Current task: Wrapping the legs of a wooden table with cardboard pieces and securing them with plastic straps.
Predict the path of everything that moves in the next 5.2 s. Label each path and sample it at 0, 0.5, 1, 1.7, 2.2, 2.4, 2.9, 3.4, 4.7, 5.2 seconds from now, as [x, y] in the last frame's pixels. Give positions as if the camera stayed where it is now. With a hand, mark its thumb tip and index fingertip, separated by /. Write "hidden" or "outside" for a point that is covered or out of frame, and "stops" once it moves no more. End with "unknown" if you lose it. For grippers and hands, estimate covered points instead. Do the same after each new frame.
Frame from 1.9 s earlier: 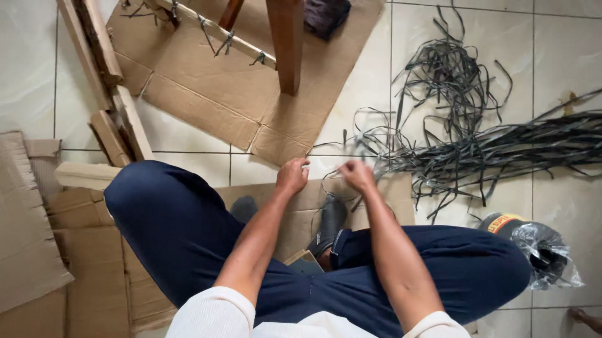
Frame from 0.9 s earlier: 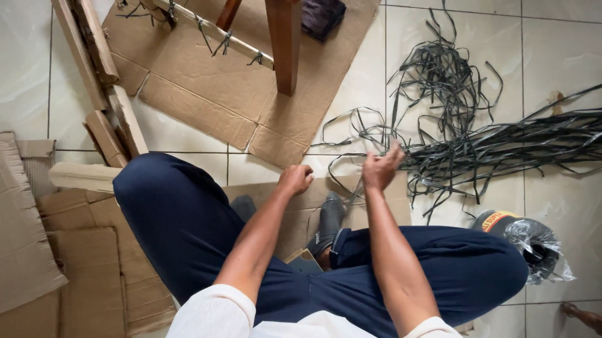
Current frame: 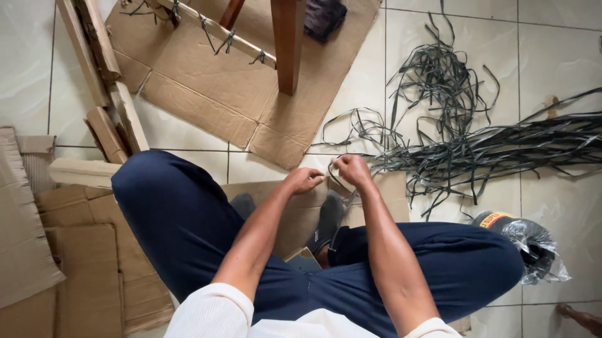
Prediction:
glossy wooden table: [288, 36] [288, 36] [288, 36] outside outside outside outside outside outside outside
bunch of folded brown cardboard strips: [90, 45] [90, 45] [90, 45] [90, 45] [90, 45] [90, 45] [90, 45] [90, 45] outside [41, 89]
loose black plastic strap: [332, 169] [345, 160] [323, 172] [323, 172] [323, 172] [323, 172] [323, 172] hidden hidden hidden
left hand: [322, 180]/[323, 175] [312, 178]/[312, 173] [296, 48]/[256, 24] outside outside outside [192, 10]/outside [186, 23]/outside [93, 30]/[94, 44] [153, 146]/[146, 146]
right hand: [332, 160]/[336, 167] [388, 144]/[394, 143] [412, 37]/[432, 20] outside outside outside outside outside/[336, 10] [313, 37]/[358, 9] [358, 11]/outside

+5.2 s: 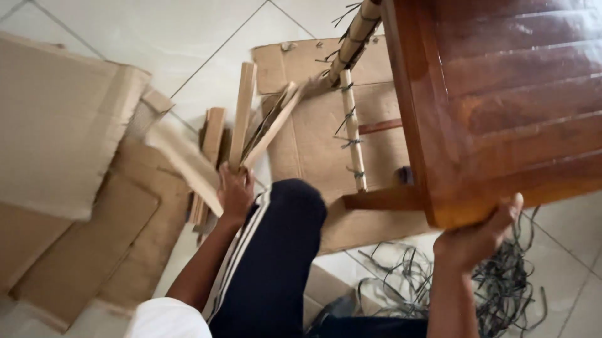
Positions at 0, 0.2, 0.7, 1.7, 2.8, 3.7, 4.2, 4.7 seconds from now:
glossy wooden table: [499, 103] [517, 118] [569, 153] [568, 325] stops
bunch of folded brown cardboard strips: [261, 124] [256, 143] [245, 185] stops
pale folded cardboard piece: [185, 164] [185, 164] [185, 164] [185, 164] [221, 175] [199, 179] [531, 319] [458, 274]
narrow tan cardboard strip: [243, 115] [234, 140] [233, 149] [387, 152] [189, 189] stops
left hand: [251, 172]/[244, 168] [239, 196]/[235, 177] [228, 200]/[216, 178] [341, 264]/[333, 244] [225, 243]/[199, 221] [212, 251]/[196, 218] outside [429, 330]/[452, 274]
right hand: [519, 208]/[510, 185] [530, 206]/[500, 192] [549, 228]/[506, 230] [379, 296]/[392, 266] [347, 268]/[333, 242] [358, 272]/[352, 250] outside [447, 320]/[442, 294]

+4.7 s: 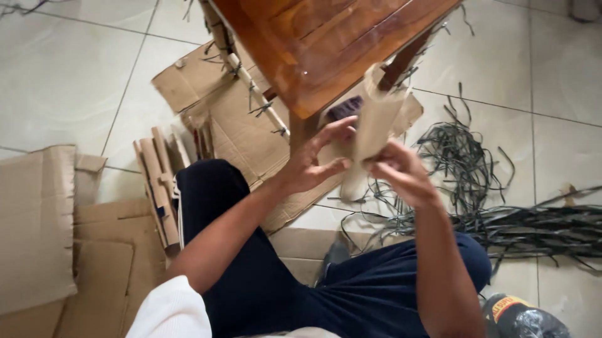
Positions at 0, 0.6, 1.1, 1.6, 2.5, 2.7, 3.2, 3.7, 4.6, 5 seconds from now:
pale folded cardboard piece: [373, 130] [313, 153] [304, 139] [310, 142] stops
black plastic strap: hidden hidden hidden hidden [329, 202] [331, 202] [342, 198] [351, 213] [348, 192] [346, 178]
left hand: [351, 169]/[353, 122] [307, 158]/[304, 147] [302, 150]/[290, 126] [286, 161]/[281, 145] [317, 200]/[319, 185] [322, 202]/[324, 187] [325, 202]/[325, 188] [326, 201]/[326, 189] [354, 173]/[356, 187] [334, 154]/[343, 162]
right hand: [373, 165]/[367, 150] [317, 163]/[319, 144] [304, 154]/[314, 131] [304, 154]/[319, 131] [335, 207]/[340, 194] [341, 221]/[339, 211] [345, 205]/[345, 202] [355, 210]/[359, 214] [396, 175]/[388, 175] [355, 185]/[351, 190]

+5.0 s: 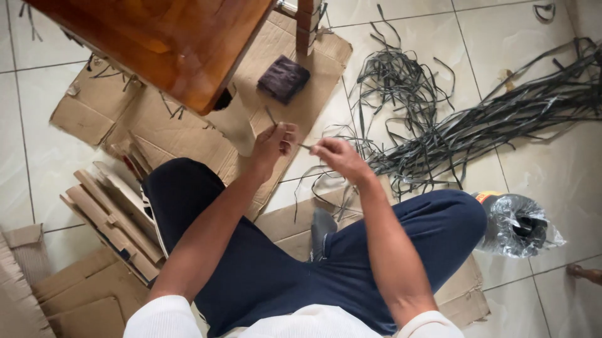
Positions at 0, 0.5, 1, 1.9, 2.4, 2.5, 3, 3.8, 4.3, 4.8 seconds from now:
pale folded cardboard piece: [233, 124] [233, 124] [233, 110] [220, 103] [230, 104] [233, 105] [232, 109] [233, 116] [240, 122] [231, 126]
black plastic strap: [303, 146] [311, 120] [313, 63] [285, 120] [304, 108] [304, 111] [294, 124] [272, 106] [257, 107] [248, 108]
left hand: [283, 125]/[295, 130] [275, 127]/[290, 129] [257, 130]/[242, 127] [251, 105]/[208, 75] [257, 102]/[217, 73] [262, 102]/[226, 73] [266, 111]/[225, 77] [251, 127]/[233, 116] [241, 118]/[235, 106] [213, 91]/[218, 85]
right hand: [313, 150]/[312, 156] [335, 115]/[347, 121] [322, 66]/[327, 67] [234, 112]/[237, 81] [269, 84]/[256, 65] [267, 86]/[258, 66] [242, 115]/[245, 93] [238, 117]/[245, 98] [243, 118]/[251, 99] [242, 120]/[247, 97]

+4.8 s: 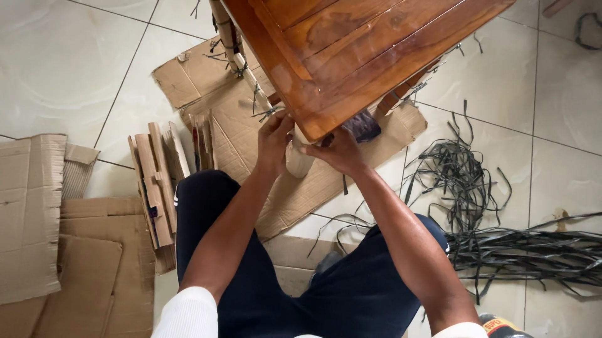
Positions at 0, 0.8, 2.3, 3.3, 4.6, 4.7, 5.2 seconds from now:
pale folded cardboard piece: [300, 157] [303, 171] [301, 156] stops
black plastic strap: [310, 143] [297, 139] [298, 139] [314, 135] [311, 140] [312, 142] [311, 146]
left hand: [289, 116]/[294, 113] [292, 136]/[291, 135] [286, 140]/[286, 140] [306, 144]/[302, 143] [310, 148]/[310, 143] [309, 149]/[310, 144] [307, 153]/[309, 149]
right hand: [302, 151]/[313, 133] [298, 140]/[314, 125] [301, 141]/[315, 136] [323, 139]/[331, 135] [315, 156]/[313, 149] [315, 159]/[312, 151] [314, 168]/[310, 167]

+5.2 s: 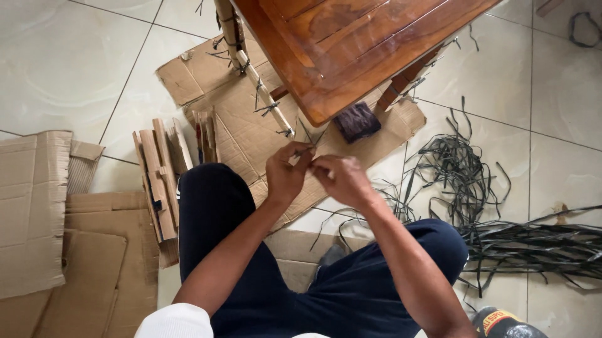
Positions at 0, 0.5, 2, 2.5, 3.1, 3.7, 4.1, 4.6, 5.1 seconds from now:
black plastic strap: [313, 144] [308, 138] [309, 136] [310, 135] [313, 137] [314, 134] [313, 132] [311, 131] [307, 133]
left hand: [309, 151]/[311, 147] [309, 152]/[308, 148] [296, 135]/[305, 139] [296, 131]/[304, 138] [309, 150]/[310, 139] [300, 140]/[299, 134] [297, 134]/[295, 132] [299, 148]/[300, 143] [301, 144]/[302, 136]
right hand: [317, 165]/[313, 164] [308, 137]/[307, 137] [317, 145]/[317, 141] [316, 142]/[318, 139] [318, 145]/[318, 139] [330, 133]/[331, 131] [331, 128]/[330, 126] [323, 142]/[320, 138] [314, 141]/[311, 133]

